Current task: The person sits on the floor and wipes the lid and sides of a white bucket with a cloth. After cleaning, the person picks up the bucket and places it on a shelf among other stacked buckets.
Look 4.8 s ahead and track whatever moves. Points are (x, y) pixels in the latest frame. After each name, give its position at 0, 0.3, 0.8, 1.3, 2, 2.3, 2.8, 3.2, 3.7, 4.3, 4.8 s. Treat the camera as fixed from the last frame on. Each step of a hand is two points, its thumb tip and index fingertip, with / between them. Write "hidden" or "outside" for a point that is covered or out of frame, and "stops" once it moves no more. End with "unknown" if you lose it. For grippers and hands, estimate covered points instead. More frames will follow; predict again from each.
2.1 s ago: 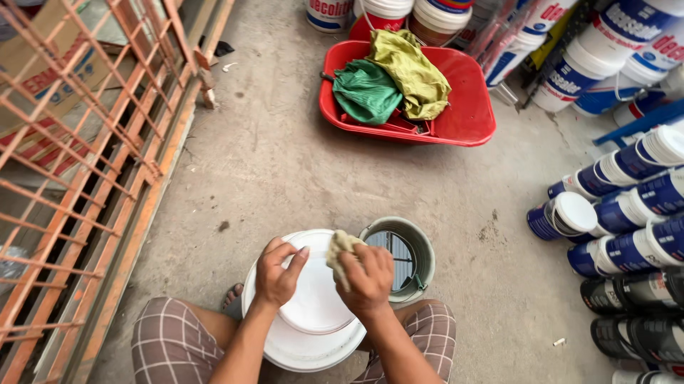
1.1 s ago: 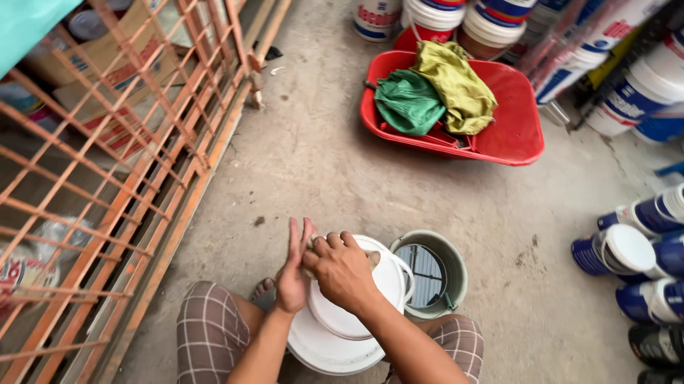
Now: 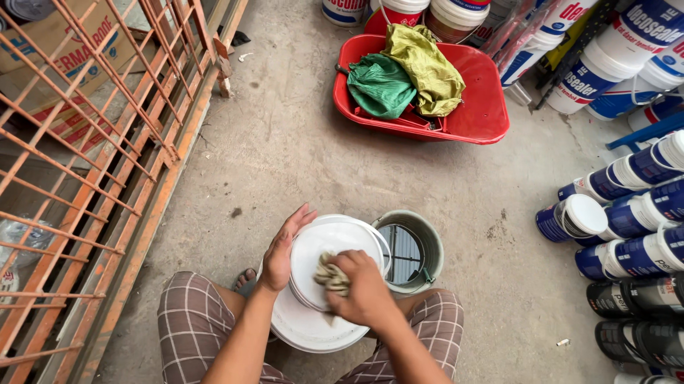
beige wiping cloth: (332, 274) (335, 302) (299, 295) (312, 300) (277, 284) (314, 306) (342, 310) (387, 298) (379, 294) (370, 290) (369, 289)
left hand: (288, 234)/(307, 207) (292, 236)/(312, 218) (243, 253)/(270, 222) (236, 266)/(271, 238) (251, 263)/(275, 244) (282, 275)/(300, 255) (314, 286)/(324, 267) (341, 287)/(353, 268) (351, 287)/(358, 262) (352, 285)/(356, 258) (345, 285)/(350, 258)
right hand: (328, 296)/(325, 264) (337, 321)/(335, 296) (293, 316)/(292, 294) (294, 322)/(299, 318) (281, 287)/(279, 272) (310, 323)/(307, 313) (322, 329)/(320, 315) (376, 306)/(381, 298) (371, 301)/(383, 284) (373, 286)/(374, 293) (365, 295)/(374, 285)

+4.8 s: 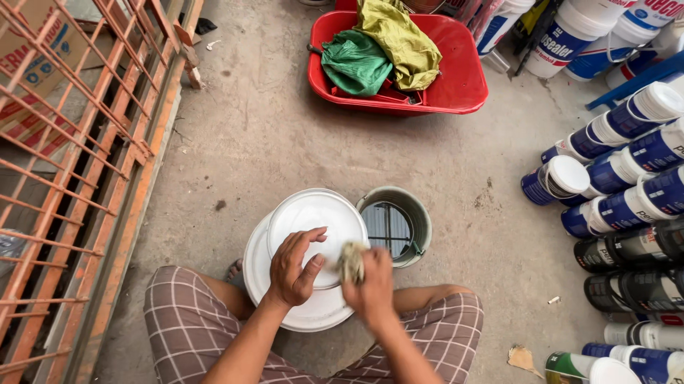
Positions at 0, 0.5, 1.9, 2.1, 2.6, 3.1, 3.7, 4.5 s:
small paint bucket with white lid and blue label: (316, 240) (308, 245) (301, 243) (302, 243) (303, 245) (302, 246) (291, 249) (293, 221)
beige wiping cloth: (352, 261) (277, 246) (341, 224) (305, 224) (315, 207) (271, 263) (291, 193) (317, 186)
left hand: (320, 256)/(326, 231) (247, 248)/(271, 220) (246, 236)/(264, 212) (253, 233)/(269, 209) (248, 228)/(262, 207) (233, 228)/(246, 208) (224, 217)/(241, 199) (236, 196)/(255, 182)
right hand: (347, 269)/(356, 257) (278, 256)/(285, 243) (339, 231)/(341, 220) (280, 245)/(277, 228) (317, 226)/(318, 193) (264, 283)/(253, 267) (290, 209)/(288, 193) (314, 194)/(319, 185)

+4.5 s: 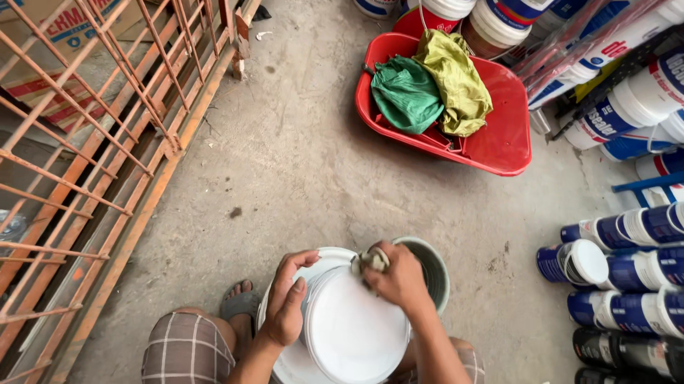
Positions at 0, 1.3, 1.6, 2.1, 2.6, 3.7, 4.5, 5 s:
small paint bucket with white lid and blue label: (355, 323) (364, 317) (372, 321) (378, 319) (380, 322) (383, 325) (341, 326) (342, 325)
beige wiping cloth: (372, 261) (405, 295) (369, 280) (373, 280) (385, 287) (393, 317) (324, 302) outside
left hand: (299, 280)/(316, 256) (353, 290)/(359, 260) (373, 299)/(373, 259) (382, 304)/(375, 253) (387, 305)/(381, 265) (386, 303)/(382, 269) (300, 292)/(318, 249) (301, 294)/(319, 253)
right hand: (367, 271)/(372, 260) (402, 303)/(404, 293) (354, 288)/(368, 275) (360, 296)/(373, 270) (373, 294)/(389, 283) (391, 327)/(404, 314) (318, 308)/(326, 306) outside/(318, 383)

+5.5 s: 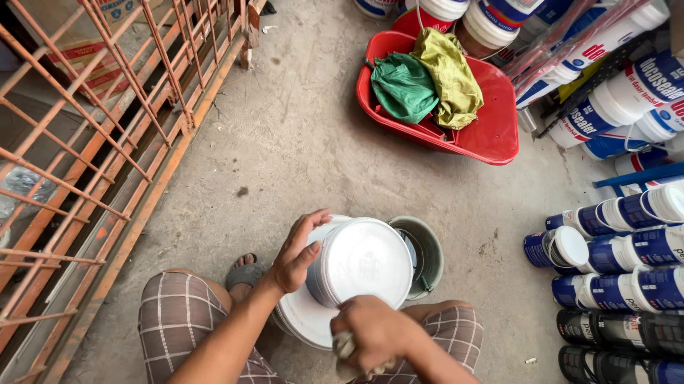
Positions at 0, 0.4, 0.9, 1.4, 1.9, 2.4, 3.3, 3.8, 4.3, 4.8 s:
small paint bucket with white lid and blue label: (361, 266) (371, 278) (374, 277) (379, 283) (374, 279) stops
beige wiping cloth: (348, 353) (354, 262) (337, 271) (390, 268) (356, 305) (393, 312) (390, 255) (366, 270) (371, 322) (380, 248)
left hand: (318, 245)/(329, 212) (348, 261)/(354, 228) (338, 258)/(344, 227) (388, 287)/(384, 241) (360, 251)/(355, 235) (356, 258)/(351, 241) (358, 249)/(364, 236) (357, 253)/(364, 235) (362, 254)/(365, 234) (372, 257)/(372, 240)
right hand: (343, 364)/(343, 343) (344, 287)/(347, 255) (333, 288)/(332, 277) (395, 257)/(392, 238) (353, 329)/(350, 311) (394, 326)/(391, 313) (373, 274)/(388, 259) (357, 291)/(354, 271) (379, 333)/(375, 322) (359, 285)/(370, 246)

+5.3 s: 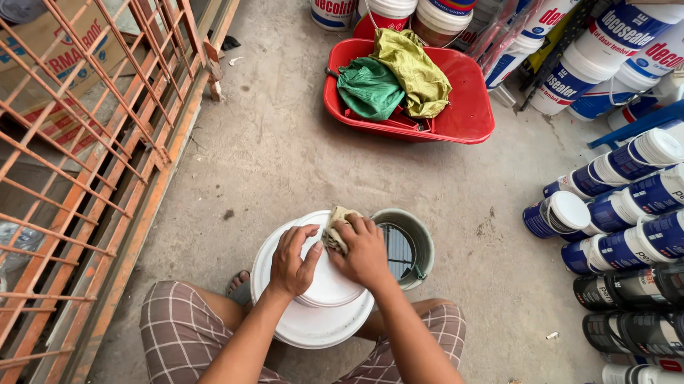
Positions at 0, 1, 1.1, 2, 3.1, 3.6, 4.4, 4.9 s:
small paint bucket with white lid and blue label: (325, 261) (321, 258) (321, 259) (324, 266) (303, 272) (297, 276) (279, 274) (294, 273)
beige wiping cloth: (340, 227) (335, 239) (336, 240) (338, 243) (334, 236) (319, 237) (321, 244) (341, 245)
left hand: (319, 243)/(319, 228) (331, 244)/(328, 217) (330, 246)/(329, 223) (319, 246)/(317, 224) (312, 262)/(297, 224) (302, 275)/(297, 246) (285, 283)/(275, 245) (298, 284)/(296, 250)
right hand: (331, 253)/(335, 225) (328, 251)/(335, 215) (327, 252)/(332, 218) (329, 259)/(346, 231) (327, 242)/(334, 227) (316, 250)/(332, 220) (316, 254)/(321, 238) (345, 250)/(344, 238)

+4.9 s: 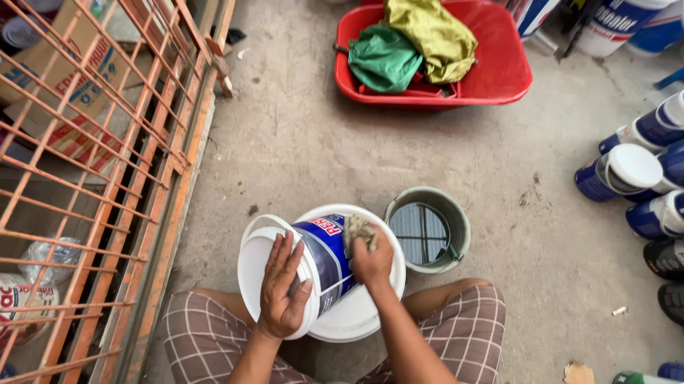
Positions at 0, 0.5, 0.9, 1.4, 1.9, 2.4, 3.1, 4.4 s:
small paint bucket with white lid and blue label: (301, 271) (309, 278) (308, 278) (315, 277) (319, 281) (312, 278) (311, 287) (313, 285)
beige wiping cloth: (358, 234) (329, 250) (337, 234) (345, 245) (366, 238) (357, 228) (351, 235) (373, 261)
left hand: (306, 283)/(301, 246) (319, 294)/(314, 257) (328, 305)/(324, 270) (335, 306)/(336, 274) (324, 309)/(331, 303) (339, 308)/(333, 290) (324, 336)/(323, 274) (334, 297)/(331, 287)
right hand: (361, 240)/(361, 226) (320, 258)/(325, 252) (345, 242)/(337, 237) (349, 254)/(341, 251) (369, 238)/(364, 240) (353, 229)/(358, 226) (347, 238)/(352, 231) (373, 265)/(377, 261)

